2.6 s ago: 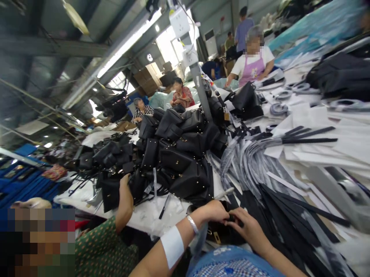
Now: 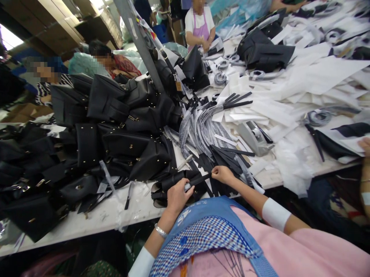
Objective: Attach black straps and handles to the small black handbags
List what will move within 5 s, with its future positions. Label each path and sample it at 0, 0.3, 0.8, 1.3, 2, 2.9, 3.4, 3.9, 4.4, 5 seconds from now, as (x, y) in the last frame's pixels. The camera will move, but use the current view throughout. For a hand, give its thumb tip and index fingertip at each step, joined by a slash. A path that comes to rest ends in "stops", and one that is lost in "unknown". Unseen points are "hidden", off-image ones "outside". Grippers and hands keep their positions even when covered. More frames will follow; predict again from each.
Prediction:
black strap in clear plastic sleeve: (195, 182) (193, 183) (192, 185) (190, 190) (184, 191) (187, 192) (184, 194) (184, 194) (183, 195) (177, 210)
white-handled hand tool: (187, 159) (187, 159) (187, 159) (187, 159) (187, 159) (202, 180) (199, 188) (198, 190) (195, 193) (191, 188)
left hand: (192, 187)/(189, 184) (191, 187)/(189, 183) (193, 179)/(192, 186) (189, 186)/(184, 195) (189, 191)/(187, 196) (189, 191)/(184, 196) (189, 191)/(186, 196) (190, 192)/(186, 197) (189, 194)/(185, 198) (188, 187)/(186, 194)
right hand: (214, 176)/(212, 175) (213, 175)/(208, 172) (196, 185)/(195, 179) (193, 193)/(193, 188) (189, 167)/(186, 167) (197, 189)/(197, 189) (196, 192)/(195, 193) (195, 193)/(194, 195) (193, 196)/(192, 198) (191, 193)/(189, 192)

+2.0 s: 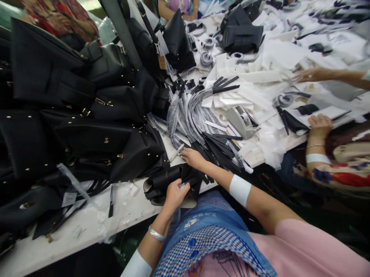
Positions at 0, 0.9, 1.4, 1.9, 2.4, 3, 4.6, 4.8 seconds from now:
black strap in clear plastic sleeve: (184, 184) (187, 185) (183, 187) (184, 187) (184, 188) (179, 206) (173, 208) (174, 203)
white-handled hand tool: (180, 149) (204, 170) (201, 178) (201, 180) (198, 184) (191, 179) hidden (192, 151)
left hand: (189, 183)/(187, 188) (190, 183)/(184, 189) (189, 183)/(186, 189) (190, 184)/(186, 190) (190, 186)/(186, 192) (188, 179)/(185, 186) (187, 180)/(187, 188) (181, 180)/(182, 178)
right hand: (184, 158)/(180, 157) (200, 180)/(199, 180) (199, 183)/(197, 184) (198, 185)/(196, 186) (196, 188)/(194, 190) (191, 184)/(189, 184) unknown

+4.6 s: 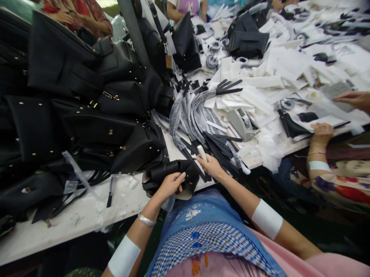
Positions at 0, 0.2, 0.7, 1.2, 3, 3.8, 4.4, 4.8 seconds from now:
small black handbag: (168, 177) (169, 177) (163, 181) (163, 181) (170, 192) (156, 217) stops
black strap in clear plastic sleeve: (171, 200) (172, 195) (177, 190) (160, 191) hidden (149, 185) (136, 176) (151, 185)
white-handled hand tool: hidden (192, 147) (178, 150) stops
left hand: (186, 175)/(185, 183) (180, 174)/(181, 173) (177, 185)/(182, 191) (150, 198)/(155, 180) (160, 191)/(162, 193) (143, 189)/(133, 172) (142, 192)/(141, 180) (122, 188)/(125, 178)

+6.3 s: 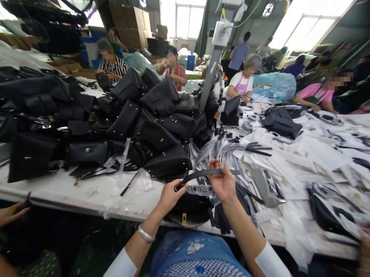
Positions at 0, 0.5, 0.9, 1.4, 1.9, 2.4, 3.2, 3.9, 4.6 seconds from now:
black strap in clear plastic sleeve: (201, 175) (207, 177) (202, 179) (205, 172) (201, 174) (190, 193) (169, 187) (169, 164) (205, 169)
left hand: (187, 186)/(188, 182) (188, 188)/(189, 182) (186, 185)/(188, 180) (189, 187)/(190, 183) (178, 188)/(177, 181) (179, 190)/(177, 184) (151, 187)/(149, 185) (157, 179)/(155, 167) (174, 194)/(175, 186)
right hand: (226, 161)/(220, 160) (197, 177)/(192, 178) (194, 179)/(189, 180) (190, 183)/(187, 182) (228, 163)/(222, 163) (196, 184)/(203, 193) (183, 192)/(183, 184) (182, 170)/(181, 173) (244, 157)/(239, 154)

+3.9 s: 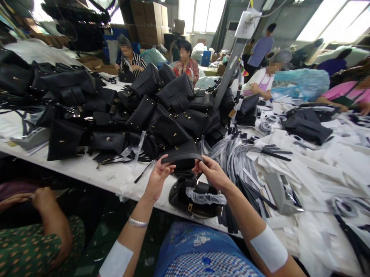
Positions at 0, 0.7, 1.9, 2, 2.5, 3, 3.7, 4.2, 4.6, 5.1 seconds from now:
small black handbag: (194, 200) (194, 200) (194, 200) (194, 200) (194, 200) (194, 200) (194, 201) (197, 198) (208, 199) (213, 201)
black strap in clear plastic sleeve: (184, 157) (218, 166) (196, 196) (196, 197) (195, 198) (194, 197) (177, 186) (208, 192) (211, 176) (219, 179)
left hand: (172, 170)/(170, 159) (186, 187)/(186, 180) (189, 192)/(188, 185) (189, 193)/(188, 186) (190, 192)/(189, 186) (185, 187)/(188, 182) (153, 189)/(154, 183) (192, 184)/(192, 184) (197, 191)/(201, 187) (210, 197)/(214, 196)
right hand: (197, 164)/(195, 167) (264, 155)/(258, 153) (191, 185)/(195, 190) (190, 186)/(194, 191) (187, 185)/(192, 191) (185, 189)/(189, 183) (190, 190)/(183, 179) (202, 194)/(197, 205) (224, 164)/(219, 167) (222, 172)/(216, 170)

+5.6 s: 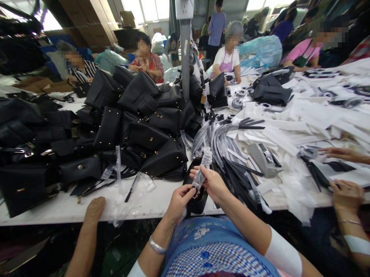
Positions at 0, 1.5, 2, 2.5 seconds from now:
small black handbag: (197, 196) (201, 185) stops
black strap in clear plastic sleeve: (202, 169) (198, 165) (196, 167) (196, 173)
left hand: (196, 189)/(199, 190) (194, 185)/(191, 179) (192, 198)/(197, 194) (185, 197)/(187, 192)
right hand: (200, 167)/(194, 169) (193, 196)/(193, 176) (196, 192)/(198, 174) (196, 203)/(191, 196)

